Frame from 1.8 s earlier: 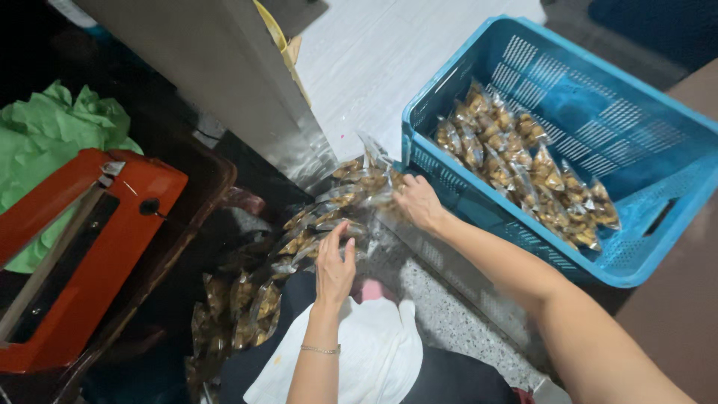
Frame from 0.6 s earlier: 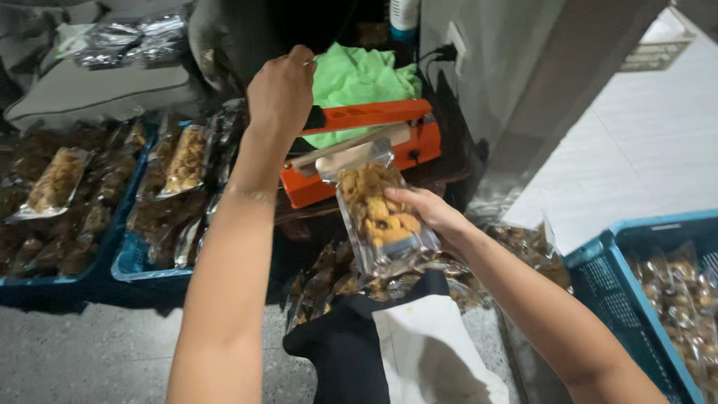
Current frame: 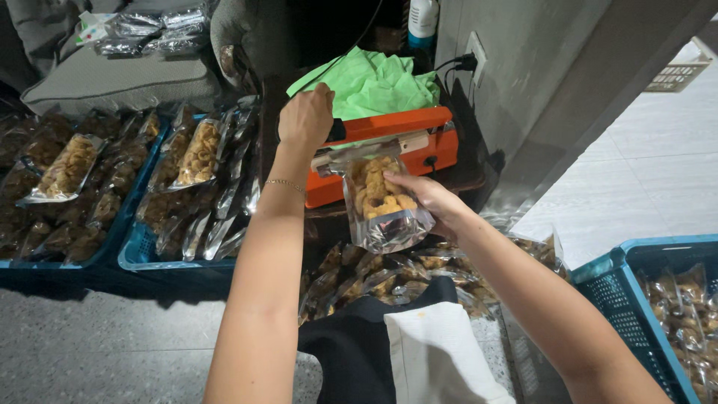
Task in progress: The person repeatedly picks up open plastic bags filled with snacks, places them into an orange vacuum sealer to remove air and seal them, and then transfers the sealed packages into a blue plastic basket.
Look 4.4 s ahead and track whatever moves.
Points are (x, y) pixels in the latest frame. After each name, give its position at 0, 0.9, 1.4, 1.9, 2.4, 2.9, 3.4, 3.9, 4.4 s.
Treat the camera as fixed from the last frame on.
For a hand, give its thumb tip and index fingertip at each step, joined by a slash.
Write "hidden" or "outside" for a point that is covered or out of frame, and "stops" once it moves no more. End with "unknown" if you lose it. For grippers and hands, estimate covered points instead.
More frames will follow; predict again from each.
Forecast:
clear snack pouch: (379, 199) (384, 199) (383, 200) (382, 199) (382, 199) (389, 208) (439, 246) (499, 263) (573, 297)
orange sealer lever with black handle: (370, 126) (378, 133) (378, 133) (375, 133) (375, 132) (373, 126) (360, 114) stops
left hand: (332, 94)/(323, 98) (330, 105)/(323, 107) (332, 110)/(325, 106) (332, 111)/(324, 106) (332, 110)/(325, 107) (341, 94)/(332, 90) (456, 174)/(447, 165) (458, 196)/(449, 184) (559, 263)/(581, 256)
right hand: (389, 175)/(374, 188) (389, 174)/(377, 187) (387, 175)/(376, 188) (389, 177)/(376, 189) (388, 176)/(377, 189) (400, 195)/(388, 197) (454, 260)/(448, 223) (522, 281)/(512, 236) (626, 300)/(636, 259)

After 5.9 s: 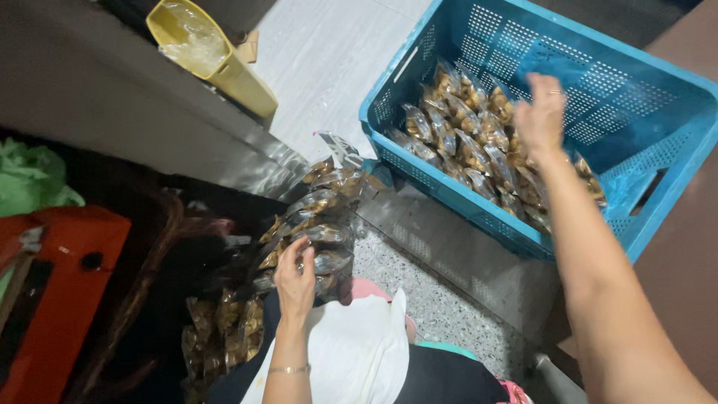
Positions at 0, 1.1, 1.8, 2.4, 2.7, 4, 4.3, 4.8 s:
clear snack pouch: (361, 185) (308, 306) outside outside outside outside stops
orange sealer lever with black handle: (11, 238) (11, 238) (11, 238) (28, 278) (33, 283) (27, 298) (21, 304) (9, 313)
left hand: (309, 250)/(304, 238) (287, 314)/(268, 281) outside outside outside outside outside outside
right hand: (522, 103)/(531, 78) (315, 263)/(304, 257) outside outside outside outside stops

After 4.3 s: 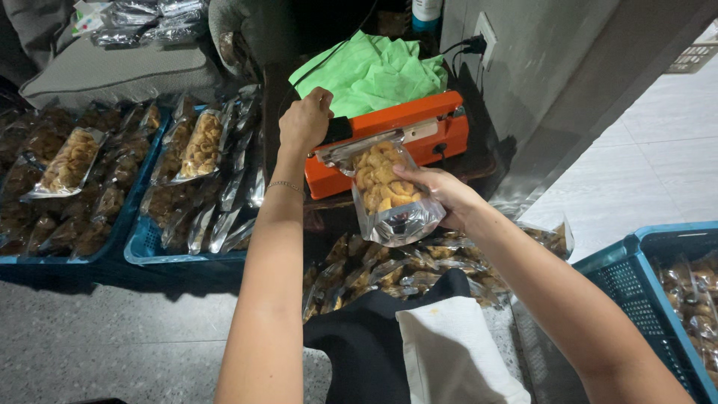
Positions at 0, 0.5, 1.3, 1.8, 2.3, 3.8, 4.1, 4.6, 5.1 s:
clear snack pouch: (390, 189) (389, 189) (390, 188) (402, 211) (488, 228) outside outside outside hidden
clear snack pouch: hidden hidden hidden hidden hidden (584, 234) (584, 234) (584, 234) (565, 239)
orange sealer lever with black handle: (381, 119) (381, 117) (381, 117) (378, 103) (372, 99) stops
left hand: (327, 96)/(328, 97) (326, 95)/(329, 97) (327, 97)/(329, 97) (360, 58)/(362, 47) (461, 171)/(450, 164) (528, 274)/(528, 263) (521, 270)/(522, 259) (519, 266)/(520, 254) (528, 269)/(531, 254)
right hand: (397, 168)/(388, 181) (396, 167)/(387, 180) (399, 168)/(389, 181) (414, 212)/(410, 200) (500, 252)/(493, 210) outside outside (642, 251)/(648, 241) (571, 239)/(573, 242)

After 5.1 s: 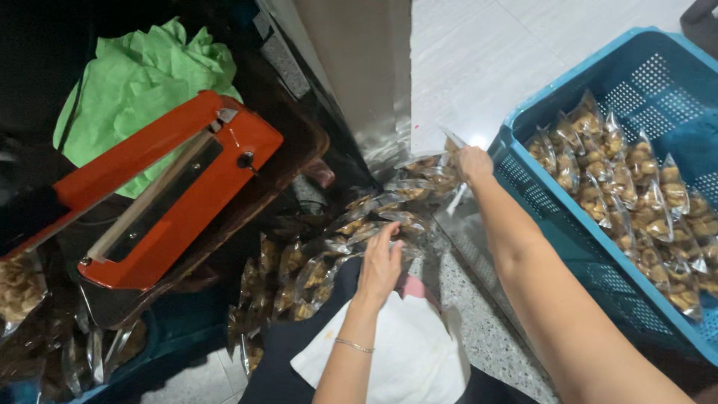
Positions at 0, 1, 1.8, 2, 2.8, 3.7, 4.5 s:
clear snack pouch: (454, 159) (257, 344) (155, 307) (147, 304) (132, 305) (129, 311) (117, 317)
orange sealer lever with black handle: (107, 171) (107, 171) (135, 173) (145, 172) (160, 172) (172, 167) (171, 164)
left hand: (398, 243)/(396, 224) (162, 299)/(180, 272) outside outside (18, 222)/(28, 217) (37, 218)/(39, 204) (33, 221)/(34, 205)
right hand: (458, 156)/(463, 157) (267, 326)/(255, 247) (148, 284)/(164, 281) (139, 277)/(154, 283) (126, 278)/(146, 281) (126, 276)/(147, 278) (116, 281)/(141, 283)

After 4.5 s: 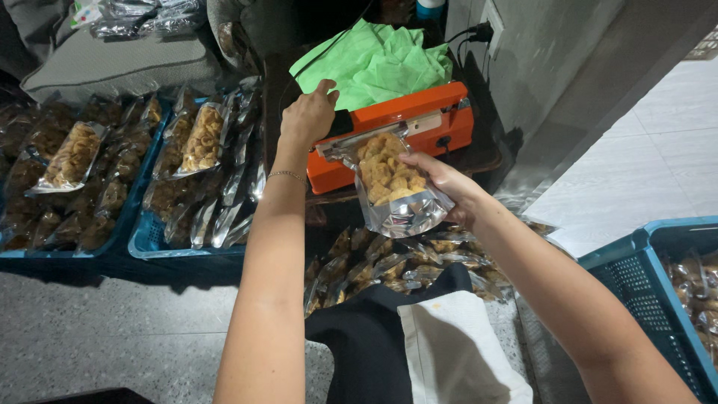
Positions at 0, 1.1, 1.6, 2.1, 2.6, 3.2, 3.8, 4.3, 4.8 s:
clear snack pouch: (394, 180) (399, 194) (477, 244) (626, 291) outside outside outside stops
clear snack pouch: hidden hidden hidden hidden (555, 259) (555, 259) (555, 259) (551, 259) (594, 253)
orange sealer lever with black handle: (386, 111) (384, 100) (373, 91) stops
left hand: (334, 93)/(330, 85) (343, 61)/(335, 49) (475, 176)/(459, 166) (599, 244)/(605, 237) (676, 275)/(687, 256) (574, 268)/(575, 252) (521, 259)/(523, 247) (529, 261)/(531, 250) (587, 251)/(590, 226)
right hand: (403, 156)/(388, 171) (407, 182)/(395, 193) (486, 254)/(477, 213) (649, 280)/(665, 239) outside outside outside (580, 263)/(581, 247) (637, 247)/(632, 236)

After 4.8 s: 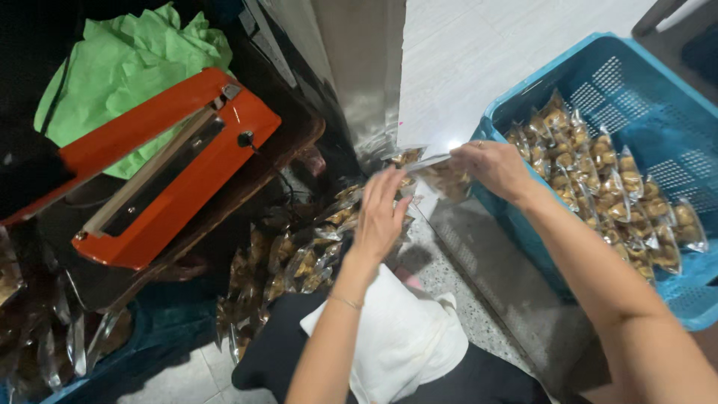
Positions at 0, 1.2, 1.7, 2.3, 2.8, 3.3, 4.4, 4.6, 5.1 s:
clear snack pouch: (442, 177) (214, 250) (193, 246) (192, 245) (194, 244) (195, 244) (193, 243) (192, 249) (228, 259)
orange sealer lever with black handle: (112, 140) (162, 133) (172, 142) (177, 145) (179, 144) (173, 146) (161, 152) (157, 155) (132, 140)
left hand: (409, 198)/(401, 172) outside (19, 176)/(26, 171) (37, 187)/(51, 183) (50, 189)/(63, 178) (45, 186)/(56, 177) (40, 192)/(57, 182) (40, 190)/(53, 180) (12, 151)/(17, 126)
right hand: (463, 161)/(455, 153) (181, 236)/(186, 247) (153, 235)/(157, 243) (148, 235)/(158, 243) (149, 232)/(159, 243) (147, 235)/(162, 242) (146, 234)/(162, 241) (141, 237)/(154, 247) (208, 274)/(212, 242)

